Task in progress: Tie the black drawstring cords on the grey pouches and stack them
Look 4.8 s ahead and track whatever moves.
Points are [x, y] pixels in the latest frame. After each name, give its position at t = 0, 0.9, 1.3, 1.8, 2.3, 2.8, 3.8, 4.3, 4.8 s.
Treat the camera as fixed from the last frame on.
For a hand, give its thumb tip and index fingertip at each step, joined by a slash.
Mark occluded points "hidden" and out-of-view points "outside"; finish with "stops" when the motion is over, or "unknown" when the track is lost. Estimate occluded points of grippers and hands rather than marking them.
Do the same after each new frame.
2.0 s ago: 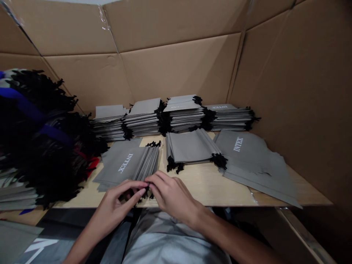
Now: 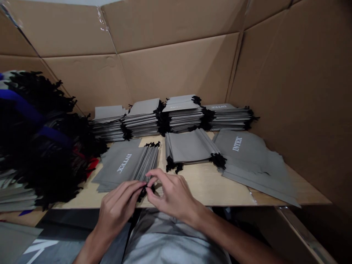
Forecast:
left hand: [138, 190]/[145, 185] [138, 193]/[146, 192] [136, 191]/[147, 193] [134, 190]/[147, 191] [137, 190]/[147, 189] [136, 190]/[146, 189] [141, 192]/[145, 192] [140, 197]/[143, 193] [140, 197]/[144, 194]
right hand: [149, 189]/[145, 177] [152, 197]/[146, 180] [153, 199]/[146, 181] [154, 197]/[148, 178] [154, 196]/[149, 179] [154, 197]/[149, 179] [153, 197]/[147, 189] [144, 200]/[141, 199] [146, 199]/[142, 199]

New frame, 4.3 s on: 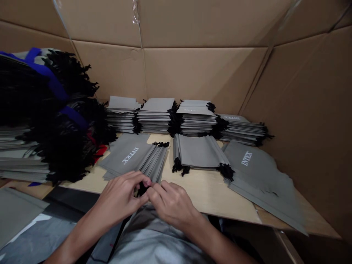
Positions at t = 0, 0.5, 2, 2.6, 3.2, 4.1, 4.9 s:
left hand: [145, 190]/[149, 188] [146, 191]/[149, 189] [153, 186]/[153, 183] [153, 184]/[152, 182] [154, 183]/[153, 182] [155, 185]/[153, 184] [156, 181]/[153, 179]
right hand: [150, 194]/[147, 192] [152, 194]/[148, 193] [159, 184]/[159, 178] [160, 182]/[157, 179] [162, 181]/[158, 179] [160, 185]/[158, 181] [161, 181]/[160, 179]

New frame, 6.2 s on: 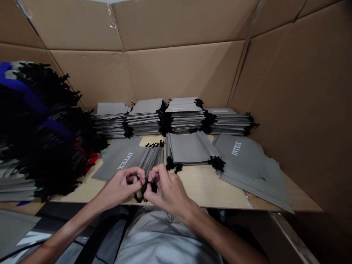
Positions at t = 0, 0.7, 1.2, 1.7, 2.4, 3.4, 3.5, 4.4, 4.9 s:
fanned stack of grey drawstring pouches: [135, 160] [136, 162] [135, 162] [134, 163] [134, 164] [134, 164] [134, 164] [130, 167] [128, 167]
left hand: [145, 183]/[144, 183] [139, 187]/[138, 188] [135, 195]/[138, 188] [135, 194]/[135, 191] [132, 192]/[127, 196] [130, 195]/[128, 198] [133, 195]/[131, 188] [131, 196]/[132, 198] [132, 193]/[135, 190]
right hand: [151, 186]/[150, 177] [145, 186]/[144, 184] [144, 187]/[144, 187] [144, 188]/[140, 186] [145, 187]/[141, 187] [143, 189]/[142, 192] [142, 189]/[143, 191] [137, 193]/[144, 197] [138, 190]/[145, 194]

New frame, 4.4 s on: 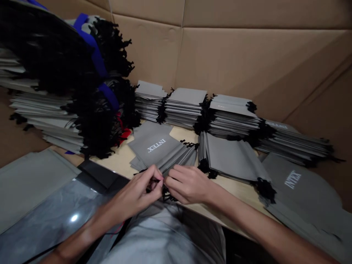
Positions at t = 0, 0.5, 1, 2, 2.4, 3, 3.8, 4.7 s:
left hand: [160, 182]/[160, 184] [163, 180]/[165, 177] [160, 176]/[154, 187] [149, 157]/[151, 171] [163, 173]/[147, 184] [162, 165]/[145, 181] [159, 175]/[149, 187] [149, 161]/[146, 166]
right hand: [168, 182]/[172, 187] [170, 180]/[173, 186] [170, 179]/[173, 184] [166, 174]/[169, 178] [166, 175]/[169, 179] [167, 181]/[170, 184] [169, 178]/[171, 180] [169, 180]/[171, 179]

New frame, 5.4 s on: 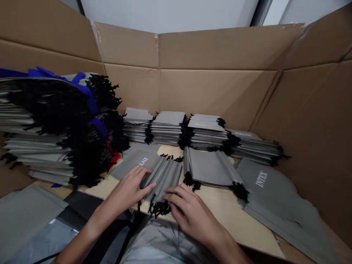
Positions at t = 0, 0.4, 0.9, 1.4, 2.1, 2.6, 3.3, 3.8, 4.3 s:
fanned stack of grey drawstring pouches: [155, 170] [154, 171] [152, 172] [152, 171] [152, 170] [152, 169] [152, 169] [149, 167] [149, 166]
left hand: [153, 183]/[152, 175] [153, 182]/[154, 175] [162, 195]/[163, 174] [157, 189]/[168, 186] [154, 190]/[162, 189] [152, 195]/[156, 194] [153, 198]/[154, 196] [148, 192]/[152, 192] [150, 193]/[154, 187]
right hand: [174, 204]/[162, 201] [171, 194]/[161, 189] [171, 184]/[165, 175] [174, 189]/[171, 187] [172, 193]/[163, 192] [165, 190]/[159, 191] [159, 195]/[157, 191] [156, 190]/[158, 189] [156, 190]/[156, 190]

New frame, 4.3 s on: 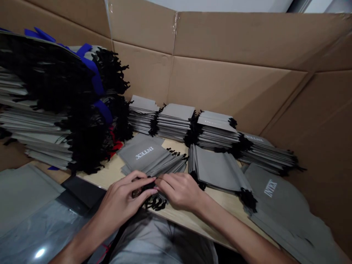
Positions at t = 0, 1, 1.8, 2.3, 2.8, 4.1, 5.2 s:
left hand: [153, 188]/[156, 182] [148, 192]/[150, 197] [149, 191]/[152, 188] [151, 194]/[150, 201] [151, 194]/[148, 203] [152, 192]/[148, 201] [145, 183]/[144, 198]
right hand: [159, 186]/[158, 185] [159, 192]/[157, 195] [159, 191]/[160, 193] [155, 199]/[161, 198] [156, 198]/[163, 201] [158, 193]/[163, 199] [156, 196]/[163, 197]

